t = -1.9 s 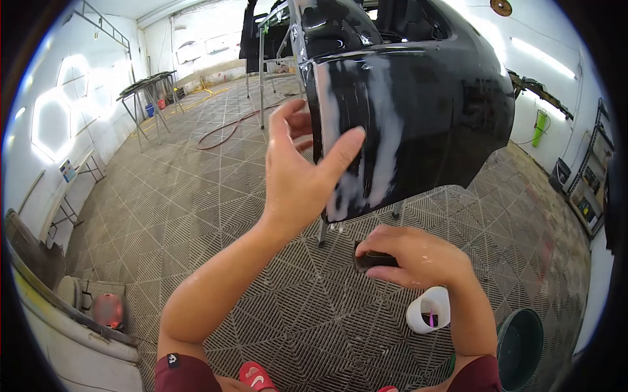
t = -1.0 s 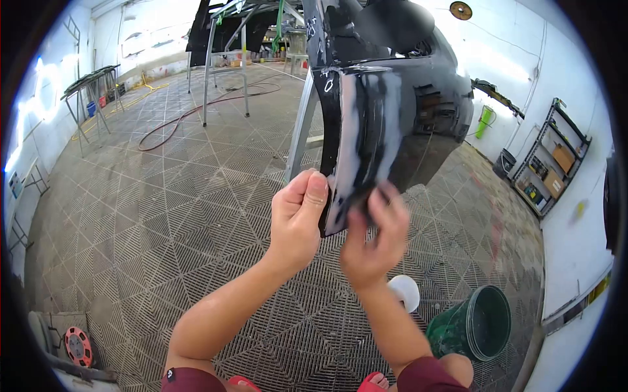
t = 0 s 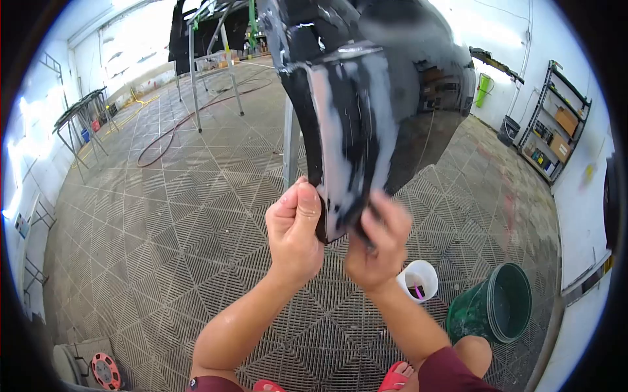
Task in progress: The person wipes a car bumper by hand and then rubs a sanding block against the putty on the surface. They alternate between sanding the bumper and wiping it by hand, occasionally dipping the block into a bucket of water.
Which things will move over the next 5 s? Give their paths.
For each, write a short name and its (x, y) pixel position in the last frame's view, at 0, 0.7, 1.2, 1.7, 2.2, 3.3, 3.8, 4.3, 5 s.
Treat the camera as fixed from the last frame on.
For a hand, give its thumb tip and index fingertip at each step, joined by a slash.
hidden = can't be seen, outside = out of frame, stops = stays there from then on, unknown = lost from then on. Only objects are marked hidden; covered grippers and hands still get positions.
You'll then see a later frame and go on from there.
black sanding block wrapped in sandpaper: (365, 223) (354, 185) (346, 243) (346, 181) (336, 249) (357, 179) (349, 172) (345, 253) (376, 213)
left hand: (304, 178)/(320, 197) (292, 187)/(324, 179) (292, 186)/(324, 181) (307, 181)/(336, 179) (297, 172)/(322, 190) (301, 177)/(320, 200) (301, 185)/(331, 183) (301, 180)/(321, 205) (307, 176)/(327, 197)
right hand: (353, 221)/(362, 207) (350, 196)/(354, 168) (349, 243)/(347, 235) (350, 206)/(350, 169) (333, 244)/(330, 234) (356, 202)/(355, 150) (352, 185)/(345, 140) (354, 251)/(346, 234) (375, 217)/(379, 189)

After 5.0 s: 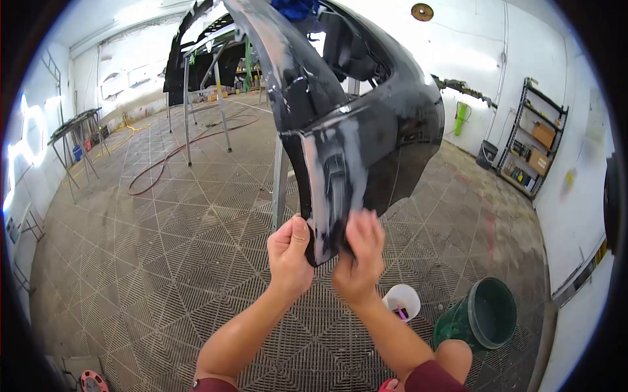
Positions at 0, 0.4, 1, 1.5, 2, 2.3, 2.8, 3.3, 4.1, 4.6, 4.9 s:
black sanding block wrapped in sandpaper: (349, 237) (350, 207) (352, 159) (359, 181) (356, 233) (370, 204) (378, 187) (363, 228) (365, 238) (379, 156) (357, 214)
left hand: (299, 211)/(313, 226) (288, 222)/(314, 219) (290, 220)/(314, 213) (289, 220)/(313, 212) (293, 220)/(313, 211) (293, 219)/(315, 211) (285, 217)/(307, 210) (291, 218)/(312, 209) (291, 223)/(309, 211) (289, 221)/(309, 210) (294, 214)/(317, 209)
right hand: (349, 241)/(350, 219) (337, 224)/(358, 196) (344, 170)/(354, 139) (358, 183)/(357, 158) (358, 232)/(362, 211) (359, 210)/(376, 187) (366, 185)/(385, 161) (353, 233)/(371, 214) (350, 245)/(369, 227) (375, 158)/(383, 135) (353, 212)/(353, 191)

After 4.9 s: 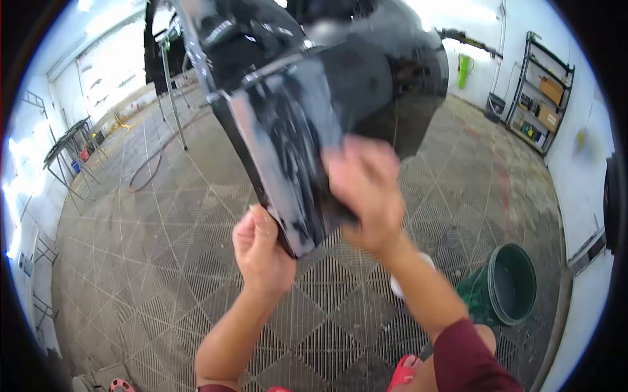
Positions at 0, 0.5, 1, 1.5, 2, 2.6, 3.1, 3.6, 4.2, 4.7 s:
black sanding block wrapped in sandpaper: (338, 196) (344, 153) (351, 229) (356, 222) (427, 275) (472, 242) (509, 208) (425, 231) (360, 254) (322, 271)
left hand: (251, 205)/(283, 194) (255, 208)/(288, 196) (254, 213)/(288, 199) (252, 209)/(285, 194) (250, 212)/(286, 190) (376, 77)/(378, 4) (377, 267)/(380, 230) (355, 164)/(390, 97) (361, 271)/(370, 236) (320, 254)/(321, 254)
right hand: (335, 192)/(326, 165) (339, 155)/(337, 112) (348, 224)/(337, 207) (349, 213)/(336, 198) (433, 280)/(425, 276) (491, 296)/(490, 282) (512, 220)/(495, 201) (427, 243)/(409, 233) (365, 264)/(354, 254) (321, 281)/(319, 261)

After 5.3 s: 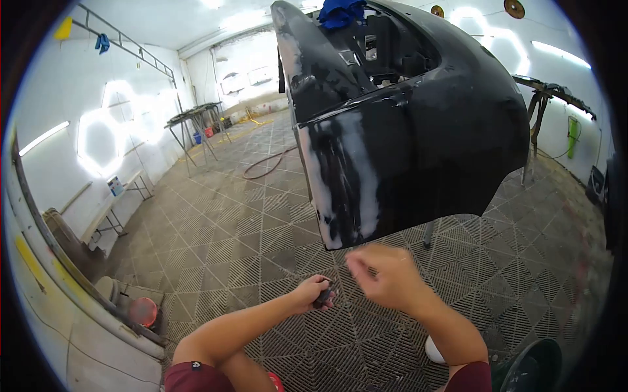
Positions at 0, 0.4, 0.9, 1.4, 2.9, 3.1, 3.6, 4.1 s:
black sanding block wrapped in sandpaper: (323, 294) (314, 287) (309, 287) (324, 290) (356, 317) (355, 317) (349, 317) (354, 298)
left hand: (329, 280)/(333, 281) (316, 271)/(321, 272) (311, 269)/(317, 271) (330, 275)/(325, 272) (343, 247)/(310, 196) (331, 196)/(296, 132) (326, 135)/(276, 111) (340, 301)/(327, 253)
right hand: (355, 265)/(354, 261) (350, 175)/(376, 125) (295, 241)/(314, 198) (319, 310)/(330, 292) (354, 319)/(351, 310) (354, 318)/(351, 309) (346, 323)/(346, 311) (358, 284)/(348, 290)

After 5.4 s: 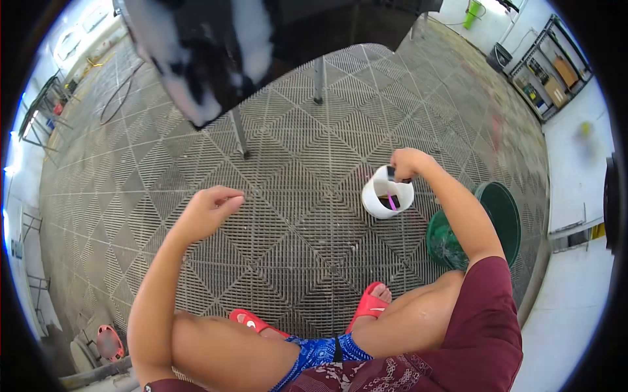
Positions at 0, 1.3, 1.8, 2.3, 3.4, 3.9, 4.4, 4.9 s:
black sanding block wrapped in sandpaper: (396, 173) (338, 190) outside (125, 40) (172, 63) hidden (147, 50) hidden
left hand: (240, 200)/(240, 193) (119, 18)/(149, 15) unknown
right hand: (397, 182)/(400, 172) (341, 198)/(327, 181) (153, 33)/outside (136, 44)/(110, 11) (188, 59)/(152, 39) unknown

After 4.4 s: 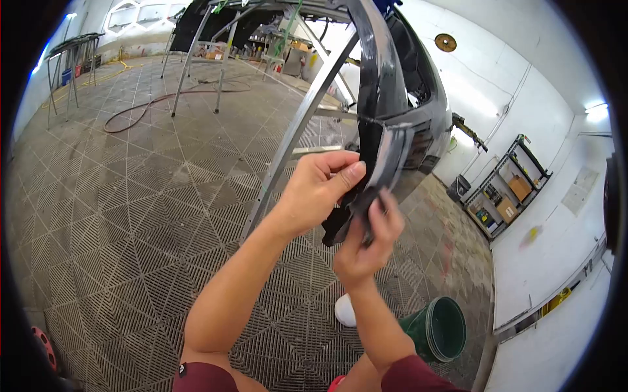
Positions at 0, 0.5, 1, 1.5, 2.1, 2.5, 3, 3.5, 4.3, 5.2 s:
black sanding block wrapped in sandpaper: (366, 211) (402, 136) (397, 161) (398, 168) (416, 138) (422, 143) (424, 145) (415, 136) (388, 182) (399, 163)
right hand: (361, 210)/(374, 192) (392, 148)/(407, 120) (389, 172)/(400, 147) (388, 175)/(401, 150) (405, 145)/(414, 124) (409, 146)/(419, 128) (412, 145)/(419, 131) (406, 146)/(418, 120) (379, 193)/(389, 170) (394, 174)/(399, 151)

